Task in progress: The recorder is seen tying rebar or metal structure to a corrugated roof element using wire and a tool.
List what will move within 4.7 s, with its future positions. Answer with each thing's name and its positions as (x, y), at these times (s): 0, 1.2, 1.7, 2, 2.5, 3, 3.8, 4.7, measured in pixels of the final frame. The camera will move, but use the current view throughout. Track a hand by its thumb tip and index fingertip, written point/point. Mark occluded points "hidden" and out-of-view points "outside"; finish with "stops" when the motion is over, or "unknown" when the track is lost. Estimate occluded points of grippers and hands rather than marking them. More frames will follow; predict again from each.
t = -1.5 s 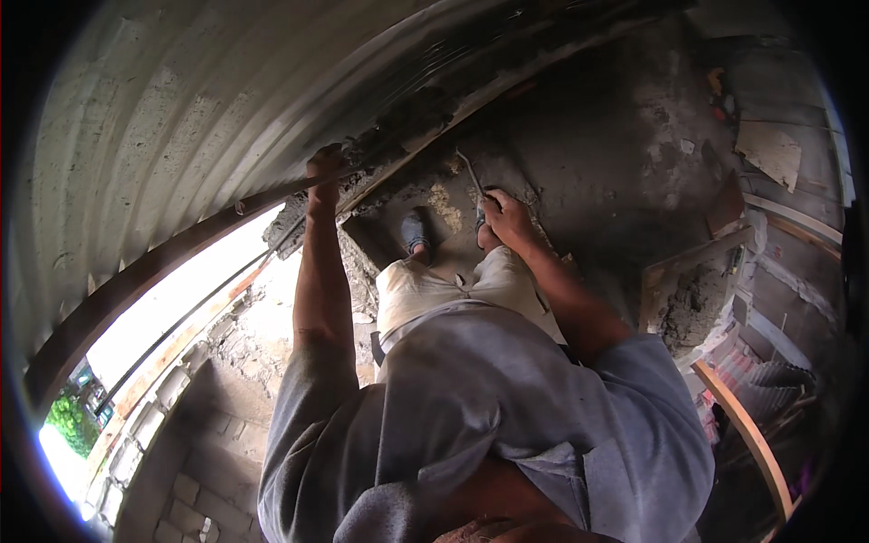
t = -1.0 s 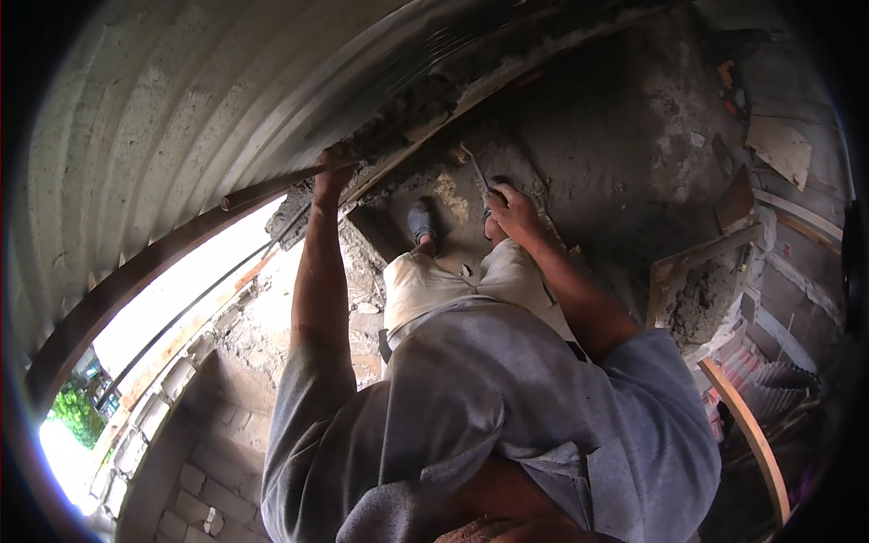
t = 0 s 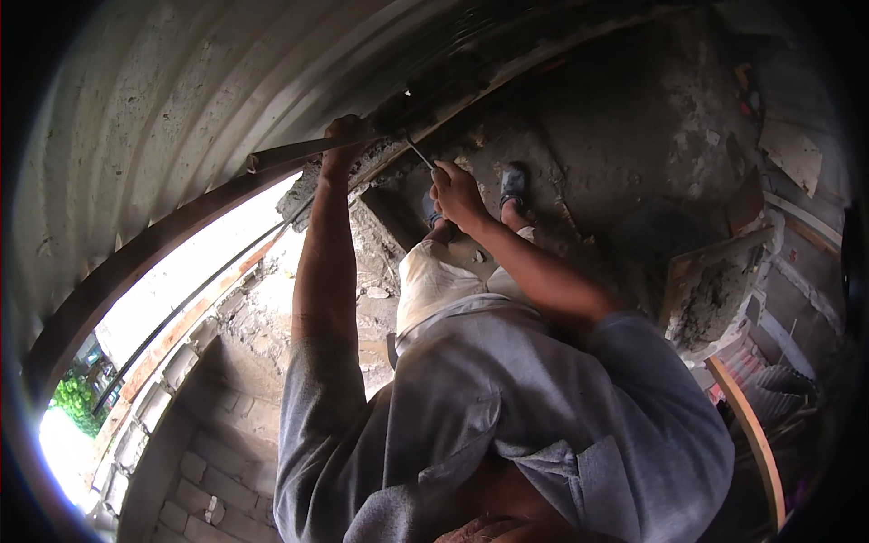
left hand: (368, 127)/(360, 127) (405, 146)/(411, 148) (390, 145)/(408, 142) (393, 144)/(405, 144) (415, 148)/(414, 145) (399, 140)/(413, 146) (345, 143)/(343, 137) (361, 120)/(340, 113)
right hand: (436, 168)/(429, 163) (434, 166)/(432, 174) (445, 164)/(445, 166) (429, 187)/(441, 178) (438, 183)/(444, 169) (434, 177)/(435, 170) (427, 168)/(432, 186) (420, 190)/(430, 191)

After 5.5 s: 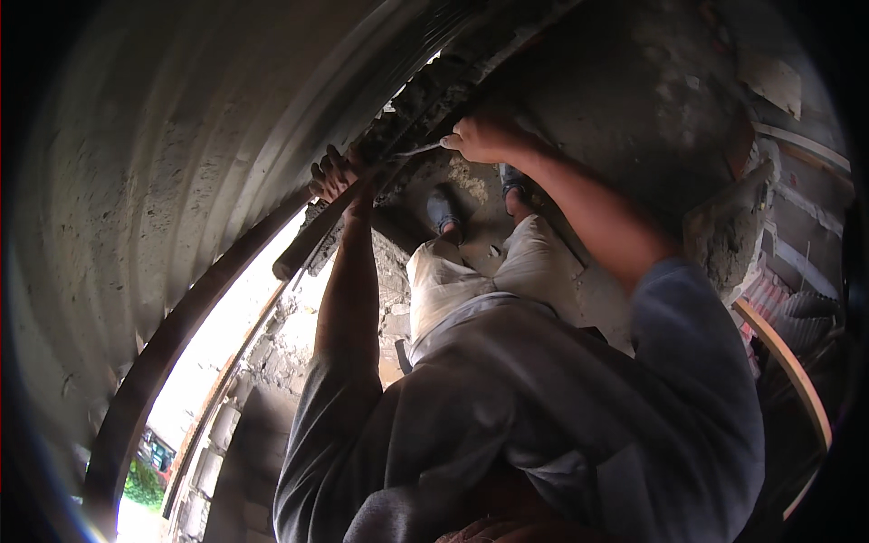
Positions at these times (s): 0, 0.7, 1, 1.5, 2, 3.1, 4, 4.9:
steel rebar tying hook: (429, 147) (426, 193) (435, 171) (437, 163) (434, 164) (424, 160) hidden (579, 228)
left hand: (358, 151)/(334, 145) (366, 151)/(336, 145) (359, 167)/(338, 159) (393, 180)/(406, 176) (389, 181)/(399, 171) (387, 176)/(375, 156) (400, 159)/(388, 152) (390, 163)/(357, 158)
right hand: (444, 145)/(461, 143) (432, 200)/(435, 215) (450, 184)/(453, 168) (467, 167)/(458, 153) (462, 169)/(456, 160) (438, 159)/(444, 150) (428, 168)/(433, 166) (574, 240)/(579, 241)

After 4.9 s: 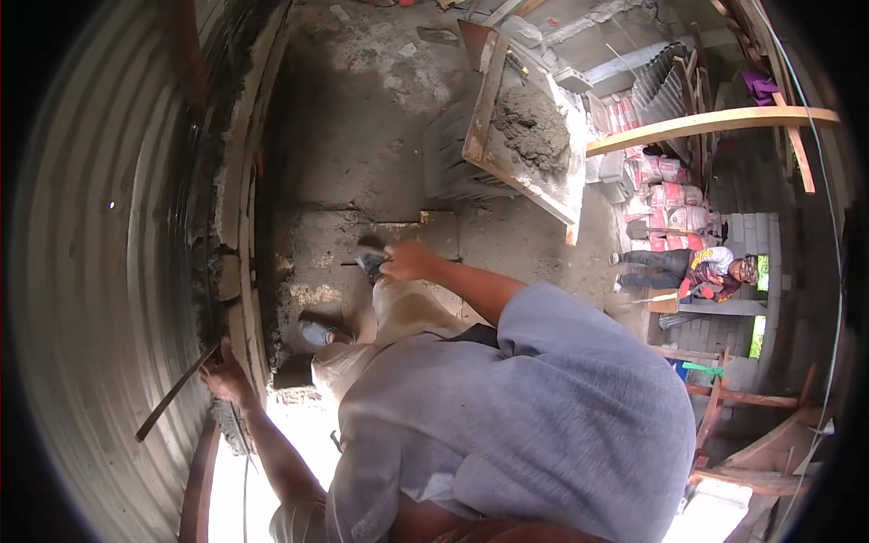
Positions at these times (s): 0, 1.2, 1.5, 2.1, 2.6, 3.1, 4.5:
thin piece of tie wire: hidden hidden hidden (496, 68) hidden hidden (339, 275)
left hand: (226, 337)/(208, 351) (301, 346)/(298, 350) (302, 338)/(300, 340) (386, 332)/(382, 342) (379, 310)/(373, 320) (414, 344)/(406, 358) (372, 260)/(346, 258)
right hand: (383, 266)/(392, 261) (521, 105)/(523, 110) (504, 76)/(505, 83) (498, 76)/(500, 77) (501, 73)/(504, 72) (491, 84)/(494, 86) (430, 134)/(423, 132)

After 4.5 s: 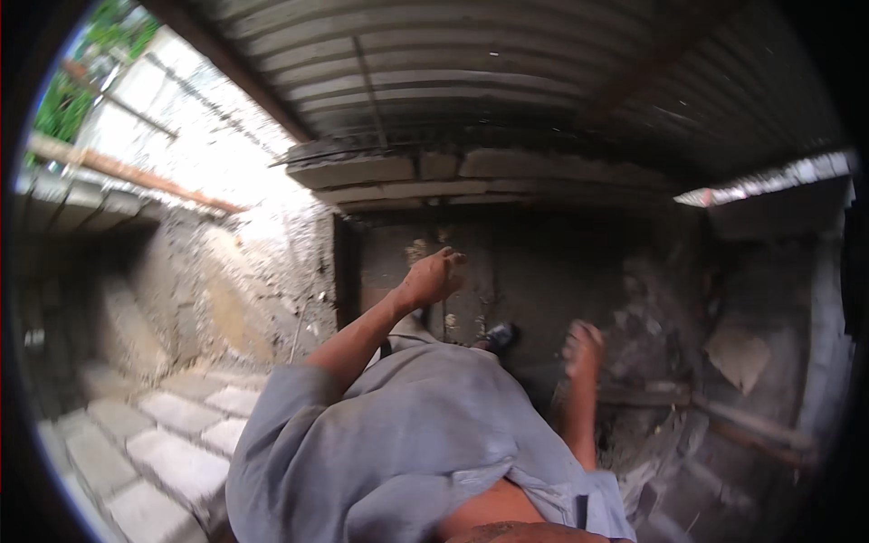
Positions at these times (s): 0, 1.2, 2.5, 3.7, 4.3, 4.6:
steel rebar tying hook: hidden (579, 264) (590, 266) (546, 209) (472, 211) (448, 206)
thin piece of tie wire: (448, 248) hidden hidden (482, 138) (441, 201) (413, 215)
left hand: (461, 278)/(462, 256) (352, 87)/(369, 46) (358, 82)/(356, 31) (495, 148)/(484, 137) (431, 185)/(433, 186) (392, 199)/(397, 200)
right hand: (582, 332)/(583, 328) (577, 251)/(576, 255) (581, 260)/(581, 264) (528, 202)/(515, 194) (456, 217)/(456, 225) (433, 215)/(437, 224)

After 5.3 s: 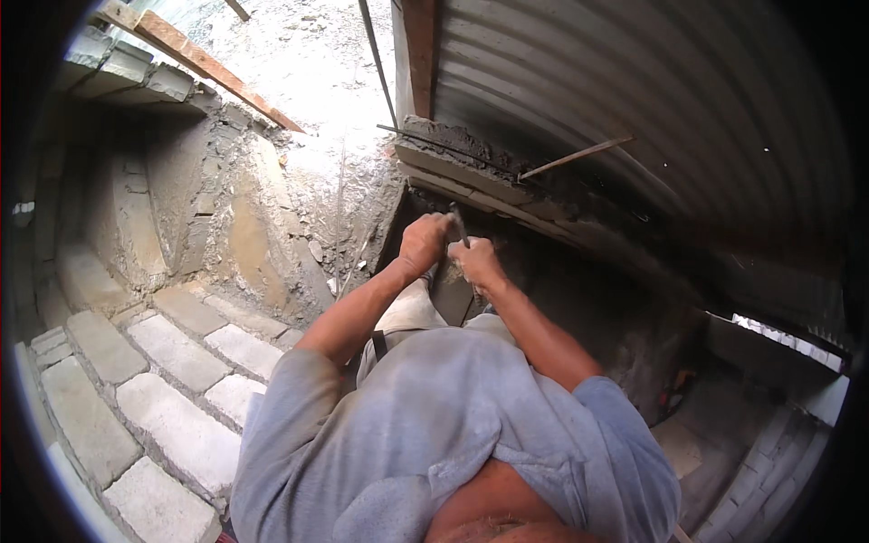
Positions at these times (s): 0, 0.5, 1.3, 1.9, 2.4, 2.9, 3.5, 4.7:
steel rebar tying hook: (463, 236) (494, 257) (490, 247) (436, 149) (421, 150) (413, 156) (407, 159) (404, 153)
thin piece of tie wire: (465, 237) (414, 206) (399, 165) (390, 142) (391, 138) (404, 141) (397, 143) (393, 141)
left hand: (448, 225)/(445, 217) (418, 209)/(421, 210) (397, 138)/(390, 138) (395, 143)/(395, 137) (393, 132)/(395, 136) (400, 135)/(397, 136) (389, 142)/(392, 145) (388, 142)/(389, 144)
right hand: (453, 244)/(457, 252) (489, 254)/(491, 262) (495, 248)/(495, 240) (438, 149)/(441, 141) (418, 151)/(422, 143) (412, 167)/(420, 153) (408, 173)/(413, 157) (408, 162)/(411, 152)

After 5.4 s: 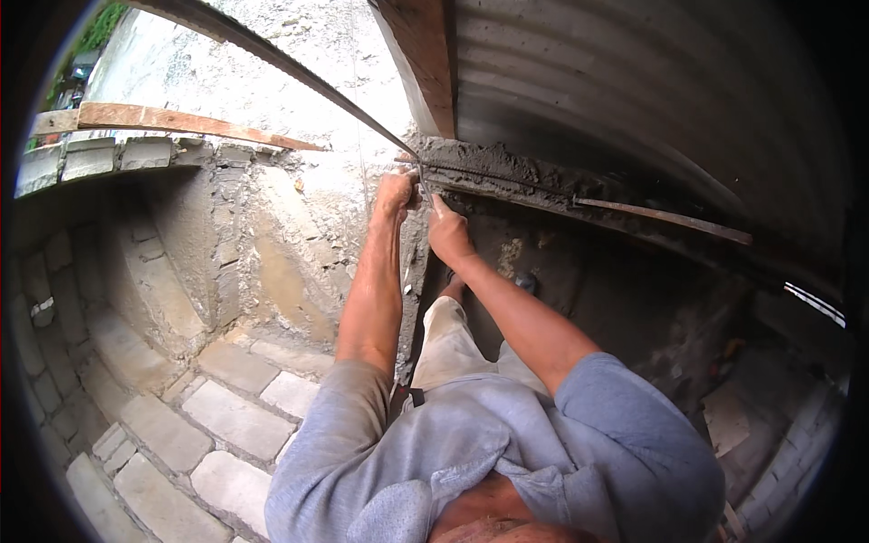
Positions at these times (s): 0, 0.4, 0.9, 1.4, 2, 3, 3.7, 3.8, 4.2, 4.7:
steel rebar tying hook: (429, 195) (436, 197) (429, 208) (434, 200) (429, 210) (412, 222) (423, 211) (431, 207) (416, 205) (418, 201)
left hand: (420, 169)/(419, 173) (425, 160)/(424, 169) (418, 158)/(423, 170) (422, 162)/(424, 170) (426, 161)/(423, 167) (385, 220)/(407, 231) (415, 220)/(432, 223) (420, 217)/(437, 224) (407, 218)/(411, 232) (416, 212)/(409, 218)
right hand: (431, 209)/(436, 192) (433, 203)/(440, 189) (438, 204)/(422, 203) (432, 205)/(428, 210) (426, 218)/(428, 218) (409, 199)/(406, 215) (420, 196)/(418, 212) (424, 195)/(428, 207) (412, 190)/(419, 206) (418, 180)/(421, 197)

